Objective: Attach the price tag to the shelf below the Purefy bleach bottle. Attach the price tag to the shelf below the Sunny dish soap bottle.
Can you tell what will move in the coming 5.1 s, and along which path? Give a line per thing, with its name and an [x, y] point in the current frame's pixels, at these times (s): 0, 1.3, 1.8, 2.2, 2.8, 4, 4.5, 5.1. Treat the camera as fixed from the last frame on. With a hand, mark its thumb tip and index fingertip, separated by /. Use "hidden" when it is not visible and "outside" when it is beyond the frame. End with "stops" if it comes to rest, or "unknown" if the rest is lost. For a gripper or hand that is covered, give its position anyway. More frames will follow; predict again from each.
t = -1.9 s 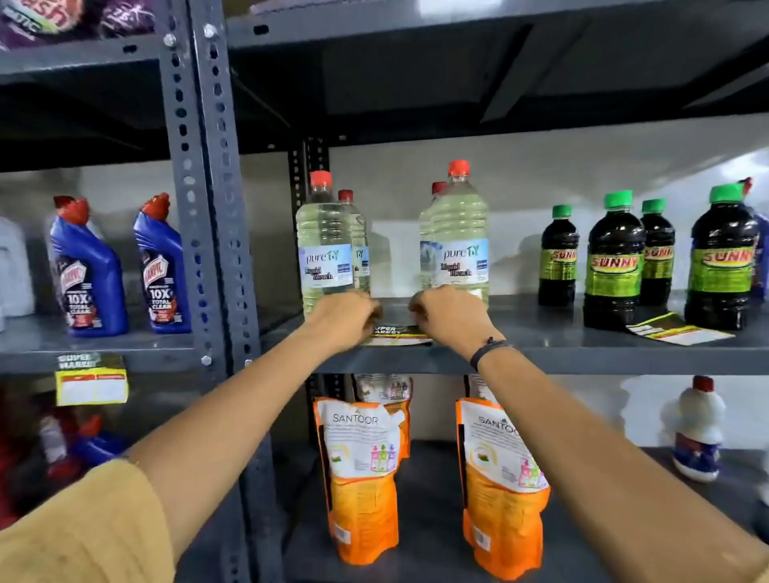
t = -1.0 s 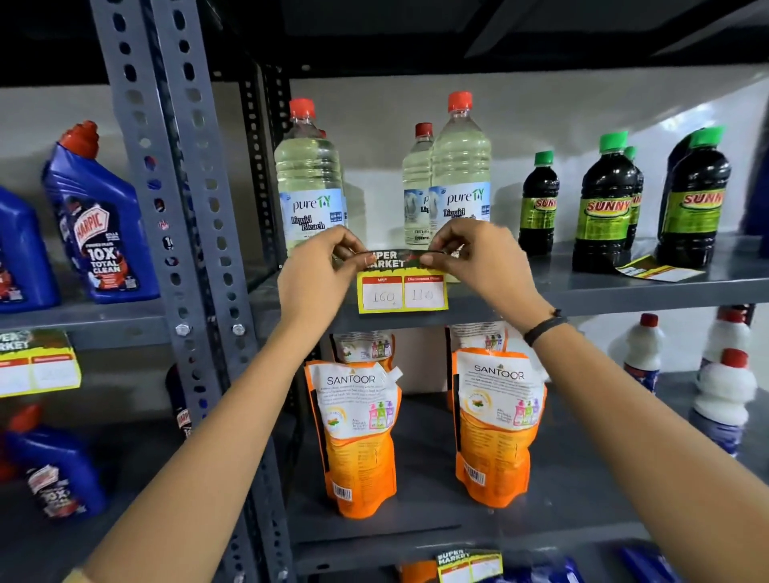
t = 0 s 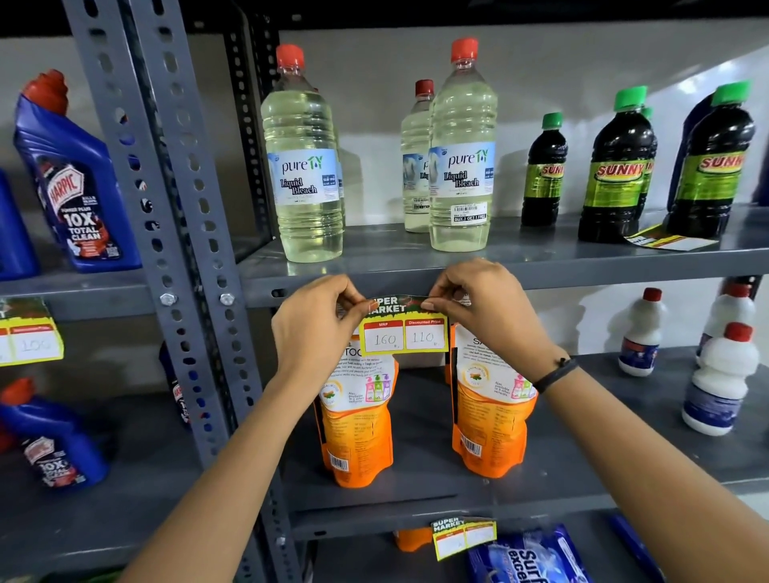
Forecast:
yellow price tag marked 160/110: [402, 325] [413, 301] [422, 300] stops
yellow price tag marked 150/75: [669, 239] [669, 239] [669, 239] [669, 239] [654, 241] [719, 299] [703, 304] [706, 293]
left hand: [371, 301]/[359, 307] [406, 268]/[384, 261] [424, 242]/[405, 240] [612, 216]/[598, 224] [644, 229]/[610, 235] [722, 263]/[700, 267] [700, 275]/[686, 280] [708, 258]/[690, 267]
right hand: [423, 302]/[435, 299] [428, 269]/[441, 265] [519, 247]/[527, 243] [681, 220]/[686, 219] [671, 224]/[644, 217] [746, 271]/[752, 272] [732, 278]/[737, 275] [736, 268]/[744, 268]

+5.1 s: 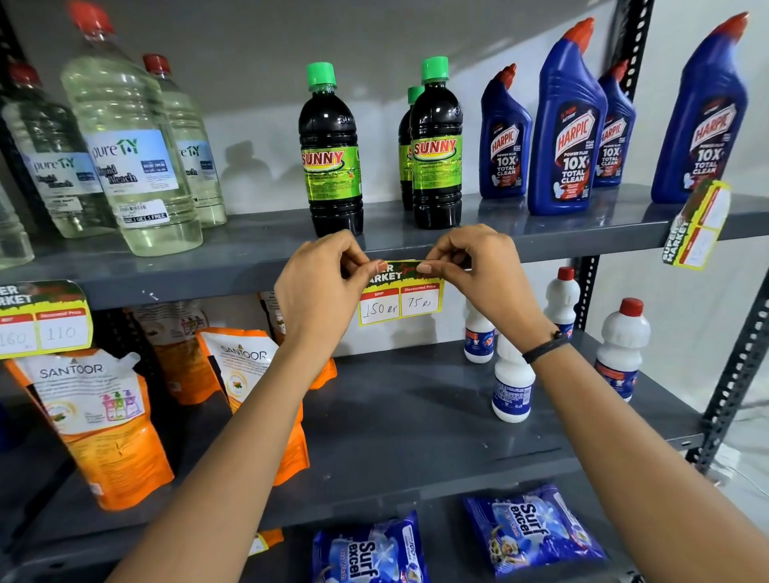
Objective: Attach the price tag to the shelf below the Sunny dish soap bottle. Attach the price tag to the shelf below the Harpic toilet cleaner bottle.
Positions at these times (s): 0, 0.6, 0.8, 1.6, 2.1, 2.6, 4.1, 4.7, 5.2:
yellow price tag marked 150/75: [400, 292] [401, 283] [404, 283] [380, 286] stops
yellow price tag marked 120/90: [697, 224] [697, 224] [697, 224] [697, 224] [697, 224] [699, 234] [685, 275] [690, 259] [686, 252]
left hand: [383, 256]/[362, 266] [384, 251]/[361, 247] [398, 247]/[377, 240] [507, 246]/[504, 245] [651, 263]/[640, 267] [663, 260]/[665, 269] [654, 250]/[645, 253] [659, 232]/[651, 238] [659, 226]/[644, 230]
right hand: [416, 265]/[428, 265] [415, 253]/[433, 249] [415, 253]/[435, 245] [541, 238]/[552, 230] [696, 208]/[702, 202] [679, 186]/[675, 178] [683, 252]/[690, 247] [694, 235]/[703, 234] [689, 225]/[697, 211]

